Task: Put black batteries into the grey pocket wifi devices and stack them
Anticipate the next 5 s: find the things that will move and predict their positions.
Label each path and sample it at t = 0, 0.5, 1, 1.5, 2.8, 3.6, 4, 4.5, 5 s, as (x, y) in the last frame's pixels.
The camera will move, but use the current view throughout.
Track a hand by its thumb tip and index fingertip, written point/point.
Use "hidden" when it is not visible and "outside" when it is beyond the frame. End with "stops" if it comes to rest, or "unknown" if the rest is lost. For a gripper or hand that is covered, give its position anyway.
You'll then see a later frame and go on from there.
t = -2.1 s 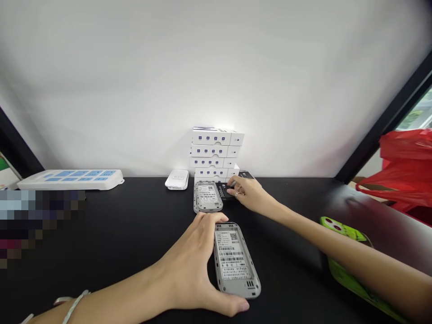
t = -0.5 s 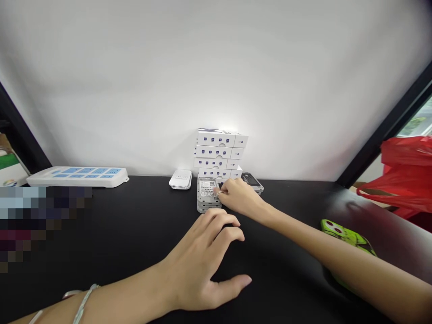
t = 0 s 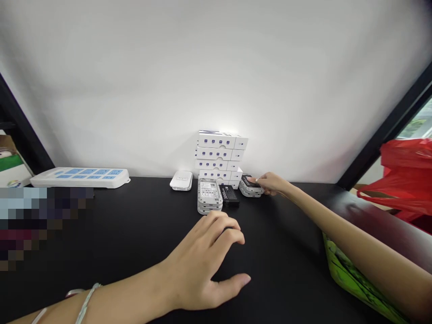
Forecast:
grey pocket wifi device: (251, 184) (261, 191) (240, 266) (238, 273) (235, 262) (239, 263) (226, 200) (210, 188) (210, 188)
black 3000mAh battery: (250, 182) (260, 188) (237, 259) (235, 266) (247, 200) (229, 191) stops
left hand: (243, 273)/(246, 249) (242, 270)/(246, 249) (256, 303)/(238, 228) outside/(243, 229) outside/(231, 210) (245, 316)/(242, 223) outside/(256, 277) outside/(253, 265) outside/(254, 262)
right hand: (244, 180)/(263, 183) (259, 184)/(279, 190) (238, 251)/(252, 258) (229, 247)/(228, 244) (245, 192)/(248, 189) (243, 247)/(266, 263) (236, 200)/(252, 206) (223, 181)/(238, 191) (243, 189)/(252, 176)

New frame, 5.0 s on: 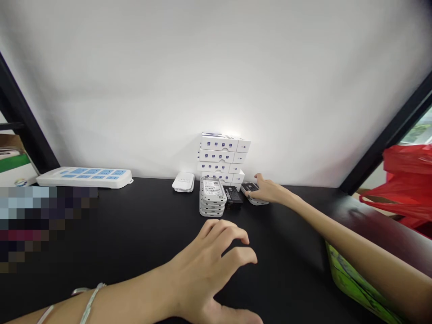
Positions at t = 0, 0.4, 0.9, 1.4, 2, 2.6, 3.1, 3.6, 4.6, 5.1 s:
grey pocket wifi device: (254, 193) (268, 232) (244, 267) (244, 265) (246, 266) (244, 264) (243, 262) (246, 224) (215, 185) (214, 185)
black 3000mAh battery: (252, 188) (271, 230) (242, 260) (241, 260) (245, 258) (235, 192) stops
left hand: outside/(257, 265) (263, 321)/(256, 248) (248, 318)/(234, 225) (252, 316)/(231, 223) (253, 323)/(229, 221) (253, 319)/(229, 217) (250, 313)/(232, 223) outside/(257, 285) (251, 294)/(238, 298) (207, 180)/(202, 178)
right hand: (245, 192)/(254, 179) (269, 239)/(268, 216) (225, 259)/(243, 243) (227, 258)/(237, 239) (250, 266)/(236, 222) (232, 183)/(244, 180) (237, 196)/(252, 200) (253, 218)/(277, 230) (263, 207)/(273, 216) (266, 210)/(274, 217)

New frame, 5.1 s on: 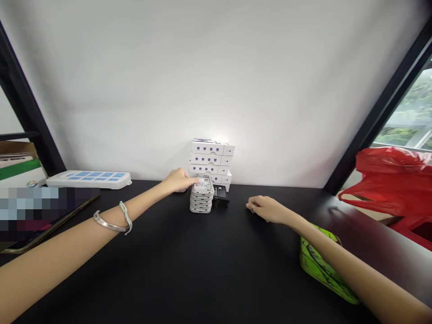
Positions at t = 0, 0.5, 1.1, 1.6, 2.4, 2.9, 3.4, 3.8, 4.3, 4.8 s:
grey pocket wifi device: (201, 190) (201, 190) (201, 190) (201, 190) (201, 190) (201, 190) (201, 190) (202, 191) (204, 244) (210, 252)
grey pocket wifi device: (203, 185) (211, 253) (212, 253) (214, 251) (212, 248) (245, 215) (234, 190) stops
black 3000mAh battery: (220, 192) (220, 192) (222, 192) (220, 219) (212, 244) (246, 212) (235, 189) stops
left hand: (196, 180)/(192, 179) (206, 225)/(186, 241) (218, 269)/(203, 230) (217, 296)/(204, 223) (218, 300)/(205, 221) (215, 240)/(200, 231) (211, 229)/(200, 238) (198, 188)/(190, 195) (196, 223)/(181, 242) (216, 270)/(198, 227)
right hand: (249, 207)/(255, 213) (245, 206)/(253, 212) (222, 189)/(223, 192) (220, 213)/(230, 205) (222, 303)/(203, 237) (256, 234)/(245, 203) (240, 200)/(241, 187) (249, 206)/(254, 205) (231, 193)/(240, 195) (229, 200)/(231, 193)

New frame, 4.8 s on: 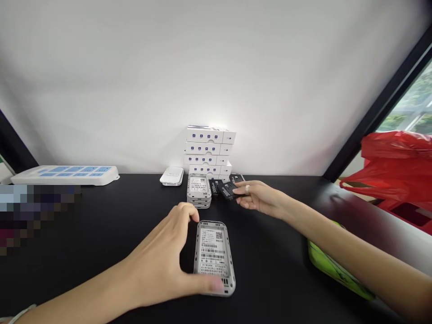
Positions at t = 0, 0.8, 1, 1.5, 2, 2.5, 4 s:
grey pocket wifi device: (198, 186) (198, 186) (198, 186) (198, 186) (198, 186) (200, 187) (215, 258)
grey pocket wifi device: (214, 257) (215, 256) (215, 253) (250, 206) (239, 180) stops
black 3000mAh battery: (214, 187) (214, 187) (214, 187) (214, 187) (214, 187) (214, 187) (214, 229)
black 3000mAh battery: (227, 189) (213, 238) (213, 247) (248, 202) (238, 178) stops
left hand: (222, 280)/(198, 227) (222, 306)/(199, 224) (224, 313)/(200, 223) (221, 262)/(203, 223) (210, 239)/(203, 227) (195, 183)/(188, 188) (219, 314)/(199, 210)
right hand: (231, 193)/(232, 186) (215, 249)/(216, 218) (225, 294)/(210, 238) (264, 229)/(248, 197) (242, 192)/(242, 176) (246, 198)/(258, 200) (211, 264)/(206, 212)

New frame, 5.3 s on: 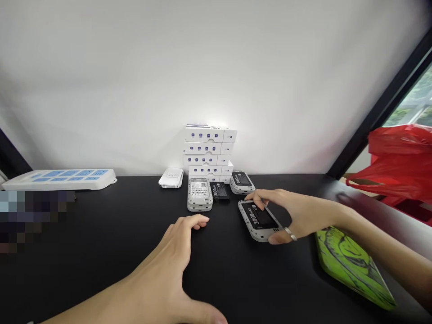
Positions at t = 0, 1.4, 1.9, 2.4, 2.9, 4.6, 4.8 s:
grey pocket wifi device: (200, 192) (213, 267) (225, 289) (229, 284) (226, 274) (263, 207) (263, 208)
black 3000mAh battery: (219, 190) (219, 190) (221, 191) (223, 194) (217, 243) (262, 202) (261, 205)
left hand: outside/(205, 222) outside/(210, 227) outside/(216, 219) outside/(213, 216) outside/(202, 210) (214, 242)/(201, 216) (211, 244)/(199, 218)
right hand: (273, 241)/(262, 212) (238, 208)/(230, 188) (223, 204)/(223, 194) (224, 211)/(222, 187) (222, 287)/(211, 225) (274, 230)/(258, 197) (271, 232)/(259, 202)

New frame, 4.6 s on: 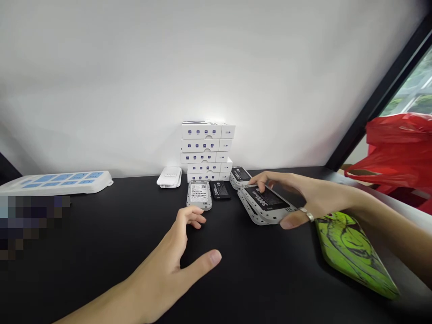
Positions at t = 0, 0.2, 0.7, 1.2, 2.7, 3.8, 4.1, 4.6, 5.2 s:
grey pocket wifi device: (199, 195) (199, 195) (199, 193) (216, 242) (222, 253) (259, 203) (257, 218) (221, 246) (217, 242)
black 3000mAh battery: (220, 191) (220, 191) (220, 191) (221, 190) (222, 245) (255, 197) (255, 209) (218, 238) (220, 220)
left hand: (217, 242)/(202, 215) (214, 245)/(200, 217) (208, 215)/(203, 174) (228, 286)/(214, 202) (211, 223)/(199, 193) (203, 214)/(201, 199) (219, 235)/(204, 201) (224, 282)/(204, 197) (218, 269)/(198, 195)
right hand: (277, 226)/(260, 193) (274, 228)/(260, 198) (266, 215)/(251, 187) (223, 209)/(217, 186) (245, 288)/(196, 219) (246, 206)/(246, 176) (249, 232)/(238, 184) (197, 257)/(206, 222) (223, 223)/(210, 196)

